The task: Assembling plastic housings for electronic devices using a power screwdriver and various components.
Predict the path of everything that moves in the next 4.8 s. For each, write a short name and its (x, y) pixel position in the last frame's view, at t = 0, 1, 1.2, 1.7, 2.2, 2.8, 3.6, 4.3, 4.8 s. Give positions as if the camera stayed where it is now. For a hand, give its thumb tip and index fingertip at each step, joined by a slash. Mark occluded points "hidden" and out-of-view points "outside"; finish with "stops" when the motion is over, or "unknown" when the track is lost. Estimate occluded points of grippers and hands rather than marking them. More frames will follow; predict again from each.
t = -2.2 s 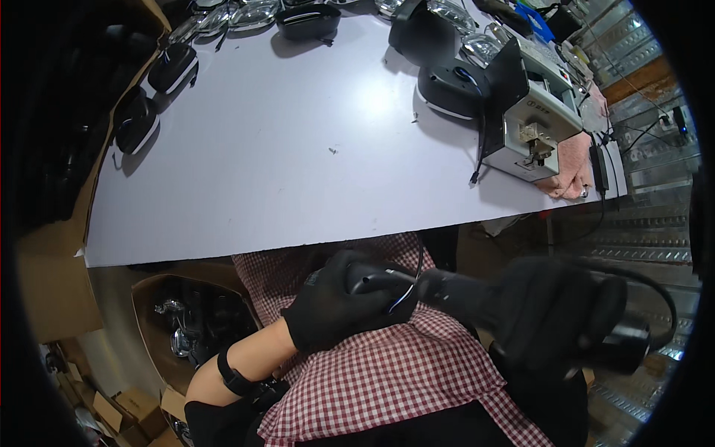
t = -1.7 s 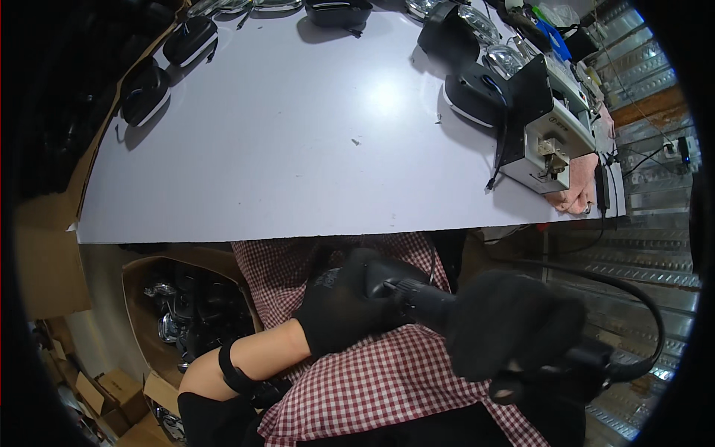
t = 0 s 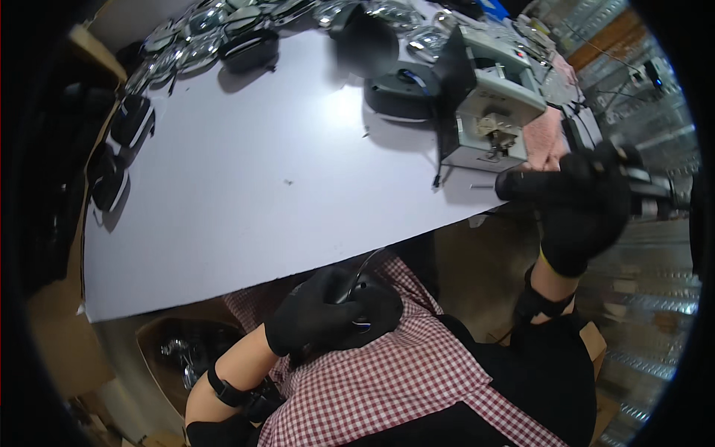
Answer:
black electric screwdriver: (575, 190) (465, 356) (450, 368) (413, 369) (591, 169) (582, 148) (435, 371) (421, 364) (481, 248)
black plastic lamp housing with cable: (363, 306) (351, 306) (354, 306) (351, 303) (321, 318) (333, 321) (348, 312) (356, 313) (316, 322)
left hand: (366, 308)/(364, 283) (366, 319)/(353, 285) (377, 320)/(360, 287) (360, 314)/(343, 281) (313, 320)/(293, 286) (325, 326)/(316, 290) (363, 319)/(361, 294) (364, 321)/(362, 300) (292, 320)/(302, 297)
right hand: (609, 166)/(606, 148) (492, 298)/(500, 319) (377, 379)/(388, 374) (408, 410)/(405, 392) (617, 155)/(628, 142) (591, 123)/(595, 104) (492, 436)/(464, 408) (427, 403)/(403, 406) (528, 277)/(531, 242)

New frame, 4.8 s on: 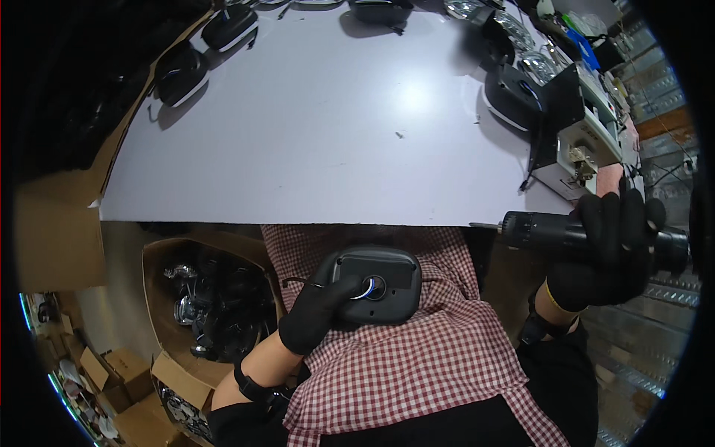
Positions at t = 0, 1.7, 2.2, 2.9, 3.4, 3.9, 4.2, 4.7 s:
black electric screwdriver: (590, 239) (646, 237) (645, 200) (586, 307) (563, 314) (529, 332) (647, 261) (640, 202)
black plastic lamp housing with cable: (182, 78) (225, 110) (430, 290) (420, 282) (426, 281) (417, 284) (409, 278) (410, 286)
left hand: (357, 277)/(366, 258) (199, 110)/(221, 89) (431, 293)/(421, 255) (423, 287)/(414, 249) (429, 309)/(437, 262) (424, 286)/(418, 255) (399, 285)/(393, 241) (396, 294)/(396, 242)
right hand: (616, 267)/(622, 242) (661, 239)/(667, 232) (628, 168)/(641, 162) (622, 336)/(618, 319) (570, 363)/(584, 320) (522, 364)/(515, 353) (670, 278)/(676, 264) (633, 189)/(643, 171)

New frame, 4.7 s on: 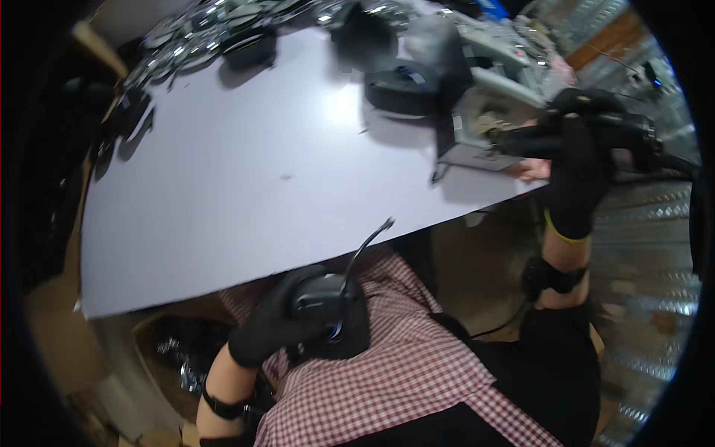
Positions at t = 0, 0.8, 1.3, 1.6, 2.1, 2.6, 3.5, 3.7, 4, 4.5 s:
black electric screwdriver: (575, 141) (458, 331) (421, 354) (416, 370) (425, 338) (379, 278) (587, 143) (581, 132) (585, 127) (505, 316)
black plastic lamp housing with cable: (330, 315) (327, 317) (331, 315) (330, 317) (335, 323) (333, 320) (351, 303) (351, 305) (348, 311) (342, 309)
left hand: (325, 324)/(317, 272) (327, 318)/(316, 283) (333, 323)/(319, 276) (338, 325)/(323, 282) (338, 326)/(333, 291) (316, 338)/(301, 282) (351, 317)/(342, 267) (359, 320)/(351, 271) (353, 320)/(350, 278) (349, 315)/(348, 280)
right hand: (562, 129)/(568, 104) (537, 386)/(543, 327) (444, 416)/(467, 394) (418, 424)/(407, 403) (357, 370)/(353, 346) (381, 318)/(359, 273) (592, 135)/(598, 111) (556, 101)/(579, 89) (559, 106)/(573, 83) (584, 318)/(582, 302)

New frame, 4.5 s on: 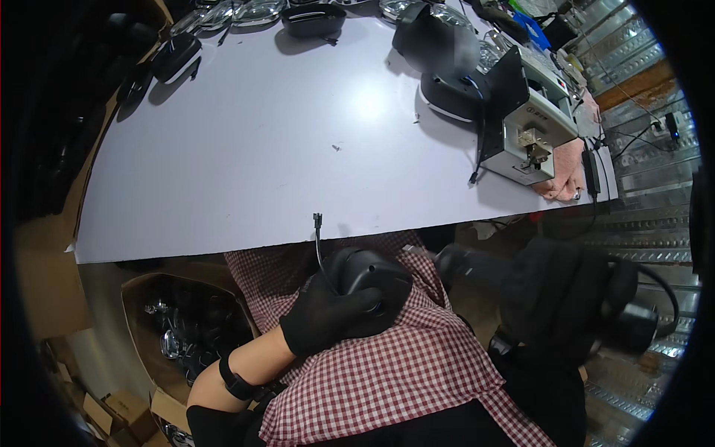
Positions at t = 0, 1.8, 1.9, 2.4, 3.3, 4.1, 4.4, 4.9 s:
black electric screwdriver: (545, 296) (619, 202) (610, 183) (603, 136) (514, 304) (464, 302) (422, 359) (415, 343)
black plastic lamp housing with cable: (369, 288) (349, 293) (369, 282) (378, 299) (359, 299) (352, 292) (362, 293) (363, 297)
left hand: (379, 294)/(376, 261) (351, 298)/(335, 256) (359, 286)/(340, 244) (381, 300)/(370, 269) (359, 295)/(360, 268) (360, 297)/(358, 264) (361, 295)/(361, 270) (356, 292)/(355, 272)
right hand: (610, 299)/(609, 285) (645, 199)/(648, 191) (638, 171)/(636, 165) (589, 109)/(596, 100) (599, 318)/(572, 312) (405, 255)/(436, 256) (412, 425)/(361, 412) (416, 387)/(396, 373)

